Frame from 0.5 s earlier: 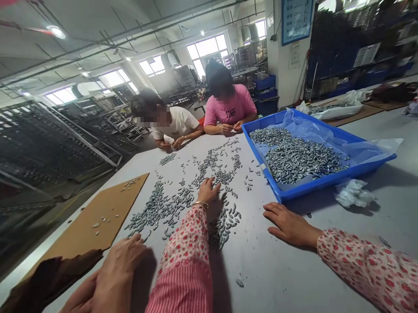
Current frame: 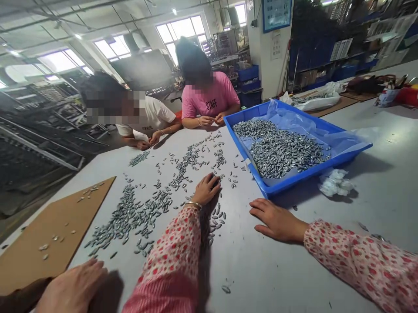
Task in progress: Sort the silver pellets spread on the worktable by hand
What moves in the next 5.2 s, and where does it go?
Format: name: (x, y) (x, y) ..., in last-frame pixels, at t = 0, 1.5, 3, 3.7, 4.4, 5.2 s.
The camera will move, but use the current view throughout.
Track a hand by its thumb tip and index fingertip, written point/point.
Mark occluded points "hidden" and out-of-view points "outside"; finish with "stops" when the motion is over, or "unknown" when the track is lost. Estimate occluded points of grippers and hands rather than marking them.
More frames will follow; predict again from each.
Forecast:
bunch of silver pellets: (212, 213) (256, 277) (255, 283) (257, 282) (257, 284) (256, 289)
left hand: (219, 185)/(219, 178) outside outside outside outside outside
right hand: (256, 228)/(249, 214) (294, 293)/(276, 271) (288, 307)/(287, 302) outside outside outside

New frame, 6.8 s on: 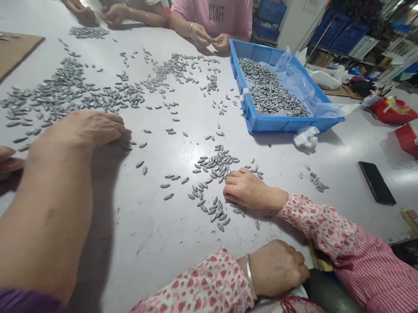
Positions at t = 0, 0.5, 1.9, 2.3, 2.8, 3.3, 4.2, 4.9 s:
right hand: (222, 194)/(230, 196) (221, 200)/(228, 196) (235, 201)/(239, 199) (236, 191)/(242, 197) (215, 207)/(215, 205) (222, 199)/(225, 200) (222, 198)/(228, 196) (218, 198)/(222, 199)

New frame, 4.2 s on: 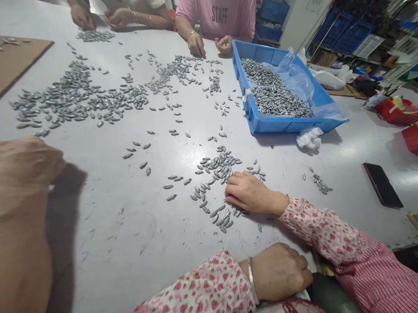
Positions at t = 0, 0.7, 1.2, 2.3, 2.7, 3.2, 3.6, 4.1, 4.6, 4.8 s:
right hand: (225, 199)/(230, 198) (220, 199)/(224, 200) (215, 205)/(222, 204) (215, 200)/(220, 202) (221, 219)/(225, 216) (220, 205)/(226, 205) (227, 214)/(234, 212) (226, 227)/(233, 218) (249, 190)/(254, 191) (257, 209)/(261, 209)

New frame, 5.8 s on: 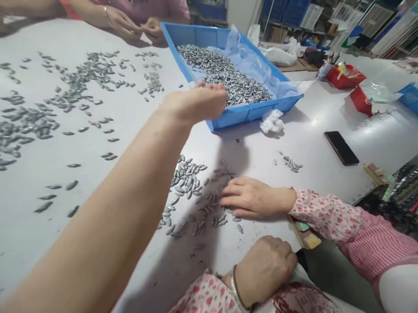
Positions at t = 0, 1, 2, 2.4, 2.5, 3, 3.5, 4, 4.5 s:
right hand: (232, 215)/(222, 204) (234, 186)/(233, 185) (223, 194)/(228, 194) (232, 164)/(234, 167) (232, 167)/(233, 169) (231, 177)/(235, 180) (234, 180)/(237, 179) (246, 181)/(247, 178) (241, 175)/(241, 178)

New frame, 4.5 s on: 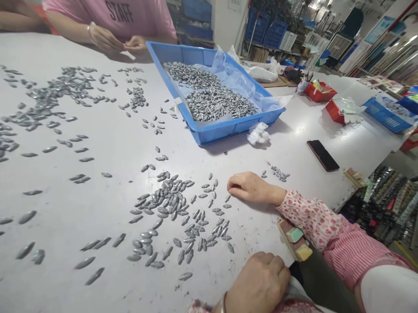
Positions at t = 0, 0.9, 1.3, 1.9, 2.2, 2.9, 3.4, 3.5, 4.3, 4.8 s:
right hand: (231, 189)/(231, 193) (216, 192)/(220, 194) (221, 179)/(218, 179) (218, 180)/(222, 183) (216, 176)/(213, 175) (210, 171)/(212, 175) (203, 197)/(204, 201) (200, 196)/(197, 198) (189, 205)/(186, 206) (183, 202)/(186, 203)

